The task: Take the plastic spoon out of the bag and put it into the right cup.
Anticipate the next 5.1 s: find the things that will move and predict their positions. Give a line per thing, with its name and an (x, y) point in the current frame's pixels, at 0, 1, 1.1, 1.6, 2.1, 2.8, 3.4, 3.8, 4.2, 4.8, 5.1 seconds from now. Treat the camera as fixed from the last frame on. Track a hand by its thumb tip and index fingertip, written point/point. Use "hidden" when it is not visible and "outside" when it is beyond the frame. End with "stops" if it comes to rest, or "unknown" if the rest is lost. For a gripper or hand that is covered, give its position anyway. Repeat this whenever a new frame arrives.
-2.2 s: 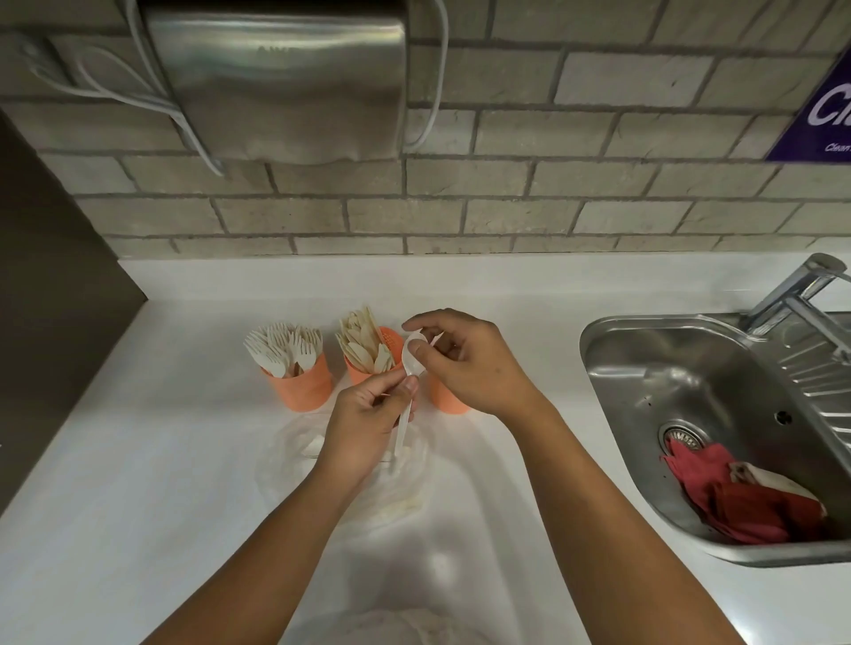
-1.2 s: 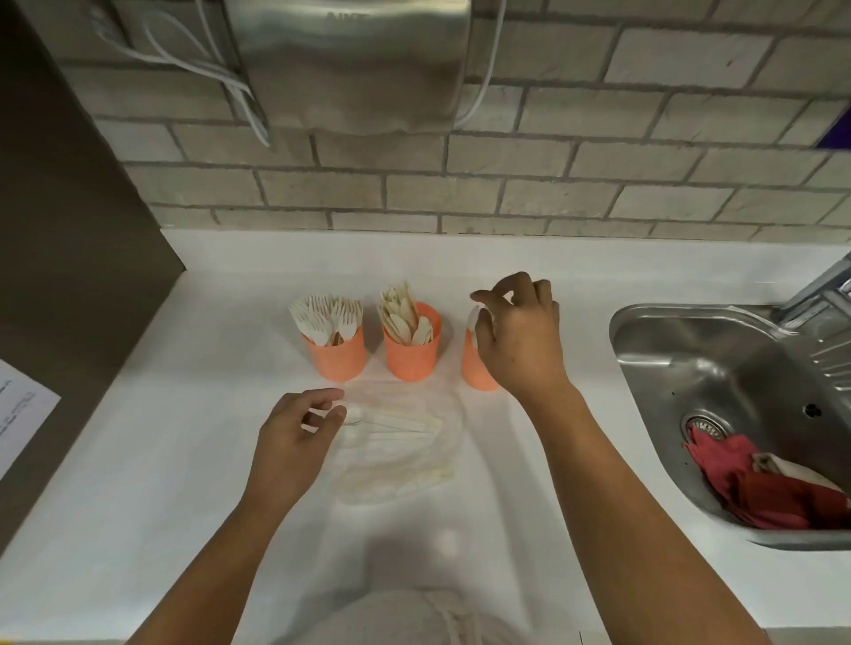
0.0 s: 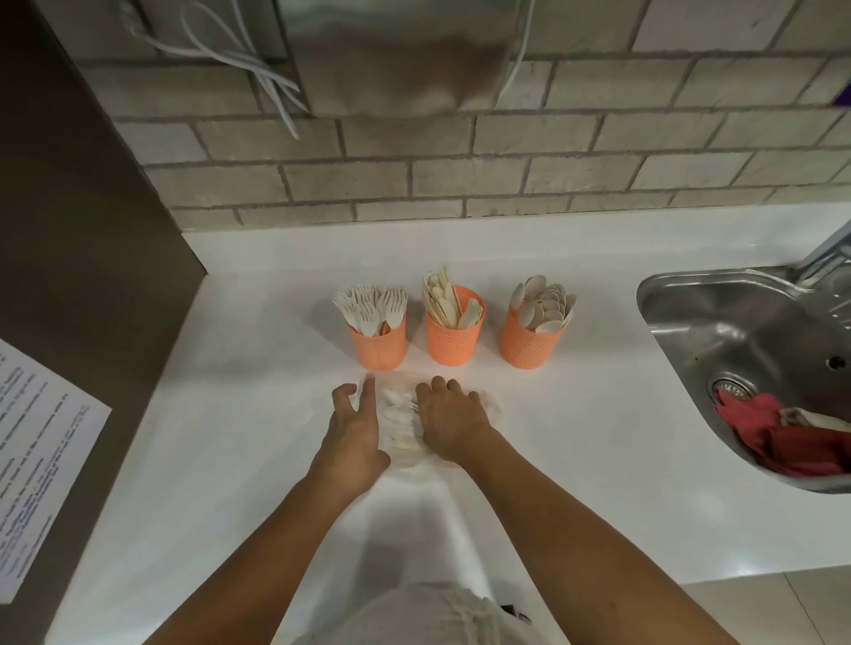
bunch of white plastic spoons: (403, 406) (445, 352) (441, 345) (420, 364) (443, 364) (505, 355) (494, 340) (482, 339) (471, 348) (473, 341) (476, 341)
cream plastic knife: hidden hidden hidden hidden hidden hidden (544, 335) (549, 301) (515, 237) (487, 260) (478, 286)
left hand: (384, 457)/(366, 374) (385, 444)/(360, 384) (394, 424)/(372, 370) (413, 350)/(412, 327) (448, 332)/(435, 342) (512, 325)/(518, 340) (487, 317)/(492, 315) (475, 318)/(481, 306) (464, 322)/(464, 306) (467, 315)/(462, 302) (471, 314)/(465, 304)
right hand: (433, 421)/(428, 394) (440, 378)/(442, 369) (436, 369)/(439, 363) (420, 371)/(409, 370) (457, 356)/(447, 372) (524, 386)/(507, 384) (531, 320)/(504, 319) (545, 260)/(535, 220) (525, 207)/(523, 169) (494, 241)/(484, 221) (486, 267)/(475, 255)

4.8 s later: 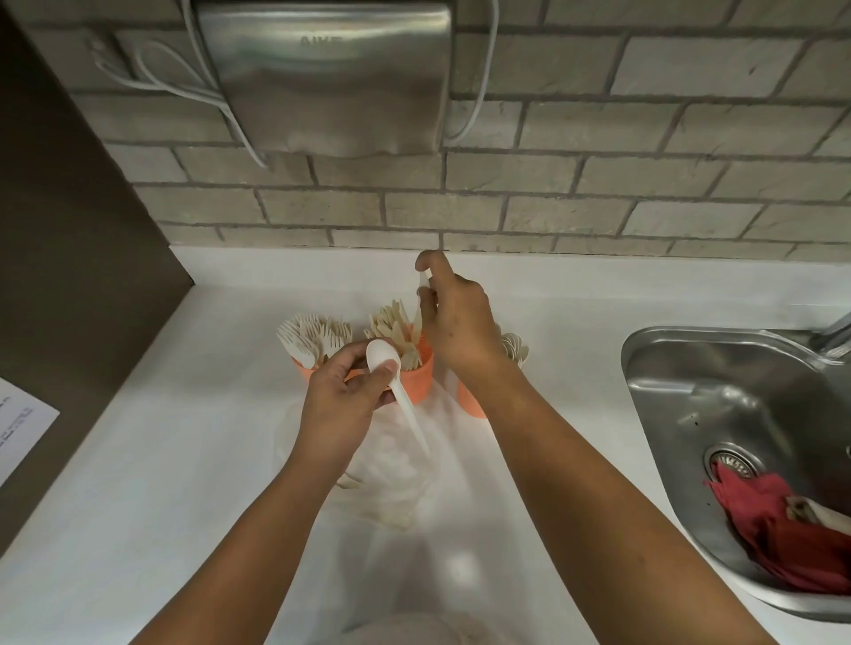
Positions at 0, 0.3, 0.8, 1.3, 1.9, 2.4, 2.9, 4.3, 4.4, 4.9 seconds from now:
bunch of white plastic spoons: (398, 390) (401, 390) (398, 385) (411, 386) (411, 390) (417, 392) (447, 391) (446, 395) (454, 361) (494, 340)
cream plastic knife: (422, 306) (416, 330) hidden hidden hidden hidden hidden hidden hidden hidden
white plastic spoon: hidden hidden hidden hidden (514, 292) (492, 342) hidden hidden hidden hidden
left hand: (389, 363)/(388, 348) (392, 363)/(391, 350) (390, 358)/(388, 343) (409, 378)/(415, 362) (410, 377)/(416, 367) (421, 376)/(428, 365) (458, 377)/(460, 359) (451, 383)/(456, 378) (445, 382)/(443, 365) (396, 380)/(396, 364)
right hand: (430, 287)/(420, 265) (427, 311)/(417, 297) (409, 324)/(396, 320) (418, 338)/(402, 327) (565, 251)/(548, 237) (509, 335)/(499, 332) (451, 347)/(445, 339) (451, 348)/(439, 342) (471, 322)/(458, 316) (515, 318)/(499, 314)

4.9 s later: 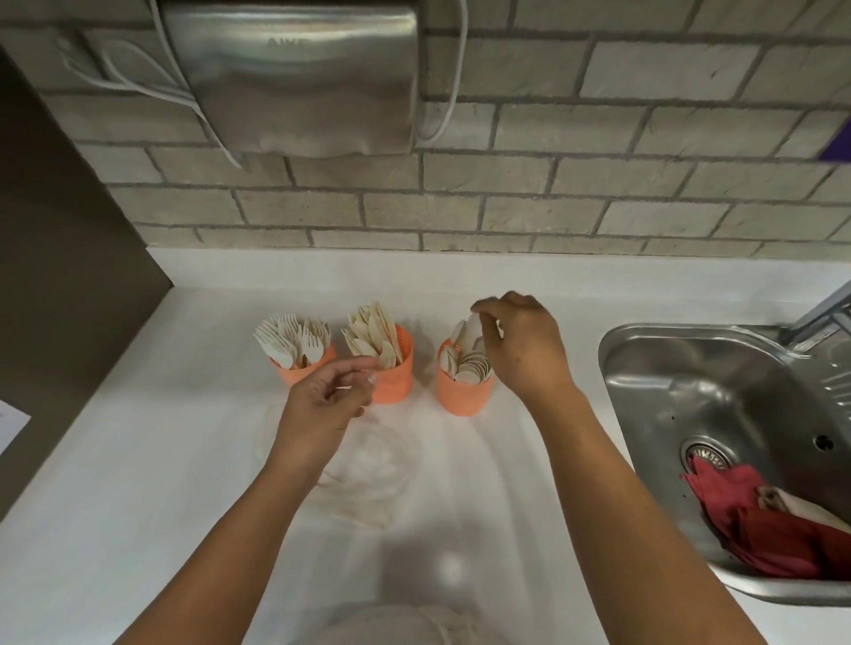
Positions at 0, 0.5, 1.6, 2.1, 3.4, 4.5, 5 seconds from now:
translucent plastic bag: (352, 472) (345, 470) (311, 488) (309, 490) (341, 509) stops
bunch of cream plastic knives: (354, 511) (354, 511) (317, 511) (334, 487) (367, 423) (366, 386) (365, 414)
white plastic forks: hidden hidden (308, 499) (324, 481) (351, 404) (285, 417) (320, 379)
left hand: (371, 378)/(372, 362) (299, 475)/(316, 462) (290, 539)/(301, 525) (282, 512)/(278, 461) (341, 387)/(347, 398) (299, 346)/(331, 366) (357, 378)/(357, 381)
right hand: (489, 316)/(474, 312) (378, 379)/(364, 373) (332, 538)/(339, 500) (341, 499)/(347, 491) (357, 404)/(336, 431) (346, 403)/(350, 424) (324, 439)/(352, 442)

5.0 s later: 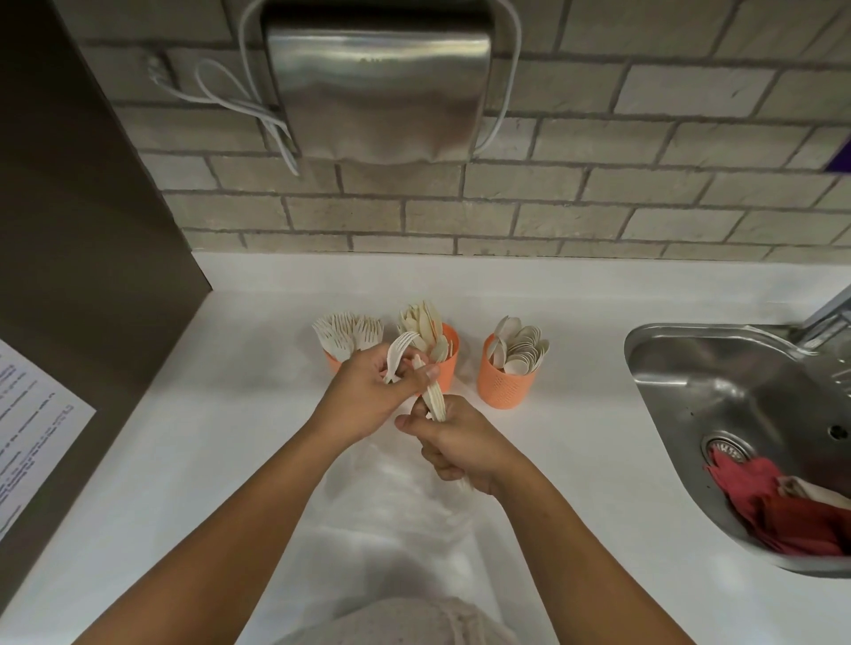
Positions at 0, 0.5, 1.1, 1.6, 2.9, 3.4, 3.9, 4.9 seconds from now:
bunch of cream plastic knives: (433, 399) (413, 366) (435, 386) (461, 305) (428, 332) hidden hidden hidden
white plastic forks: (395, 366) (371, 356) (401, 354) (373, 352) (357, 358) (373, 359) (371, 311) (349, 338)
left hand: (430, 365)/(428, 368) (409, 340)/(408, 357) (431, 360)/(434, 362) (407, 349)/(408, 347) (383, 358)/(389, 359) (391, 380)/(407, 388) (337, 389)/(342, 381) (325, 425)/(324, 409)
right hand: (399, 422)/(427, 423) (418, 382)/(416, 411) (414, 341)/(410, 342) (472, 264)/(469, 274) (432, 318)/(426, 311) (380, 348)/(370, 343) (390, 281)/(370, 266) (375, 337)/(360, 327)

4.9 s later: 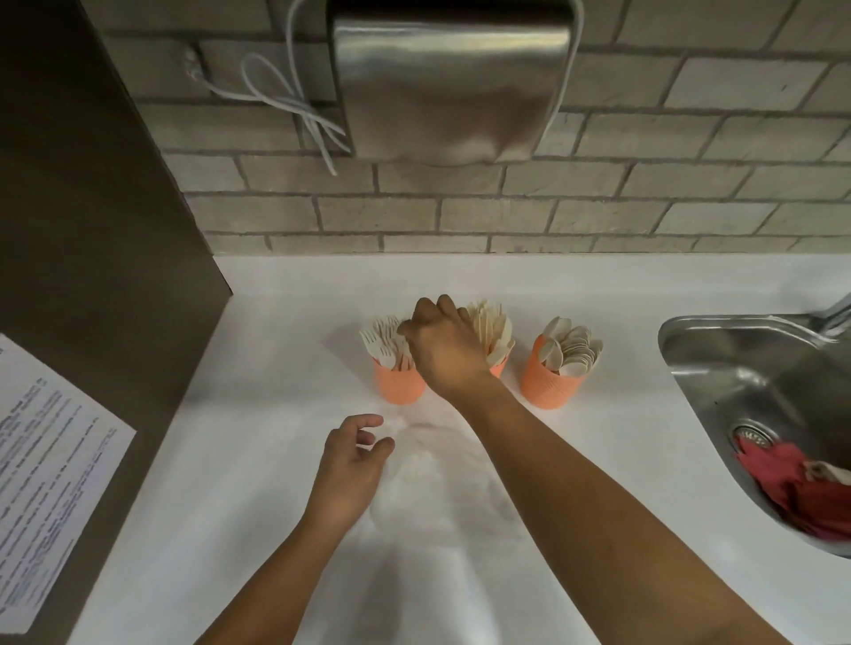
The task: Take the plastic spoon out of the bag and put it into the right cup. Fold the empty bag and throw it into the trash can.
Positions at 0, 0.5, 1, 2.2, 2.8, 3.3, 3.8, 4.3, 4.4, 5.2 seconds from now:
translucent plastic bag: (439, 485) (439, 485) (456, 501) (533, 414) (546, 440) (550, 451) (595, 467) (581, 449) (565, 445) (554, 477)
left hand: (387, 438)/(384, 421) (406, 469)/(384, 444) (397, 489)/(378, 487) (489, 452)/(457, 493) (471, 527)/(431, 522) (465, 537)/(438, 558) (449, 442)/(507, 438) (575, 492)/(490, 434) (550, 482)/(468, 421) (510, 490)/(433, 439)
right hand: (429, 344)/(411, 334) (464, 432)/(465, 411) (542, 489)/(553, 492) (666, 450)/(666, 430) (712, 490)/(686, 464) (712, 494)/(710, 472) (749, 443)/(772, 462) (736, 404)/(678, 428) (771, 389)/(664, 414) (724, 455)/(706, 448)

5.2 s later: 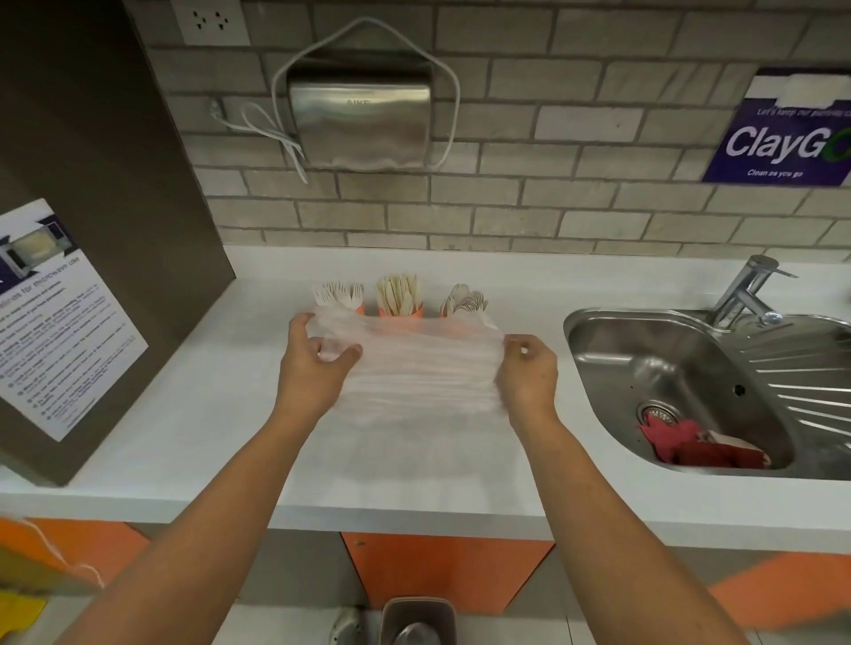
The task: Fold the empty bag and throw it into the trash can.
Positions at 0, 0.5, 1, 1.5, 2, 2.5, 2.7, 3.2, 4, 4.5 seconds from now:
translucent plastic bag: (415, 366) (410, 364) (418, 363) (420, 363) (425, 370) (431, 339) (445, 341) (439, 361) (423, 343) (418, 341)
left hand: (358, 341)/(315, 309) (368, 365)/(370, 343) (380, 393)/(350, 318) (353, 383)/(351, 342) (426, 378)/(422, 357) (434, 334)/(442, 334) (437, 348)/(425, 329) (409, 329)/(430, 309) (421, 330)/(417, 336) (406, 330)/(404, 334)
right hand: (513, 340)/(503, 336) (476, 352)/(477, 331) (482, 355)/(492, 317) (505, 364)/(494, 347) (489, 301)/(484, 311) (439, 339)/(425, 339) (453, 322)/(451, 331) (465, 324)/(440, 296) (435, 308)/(441, 322) (438, 315)/(439, 322)

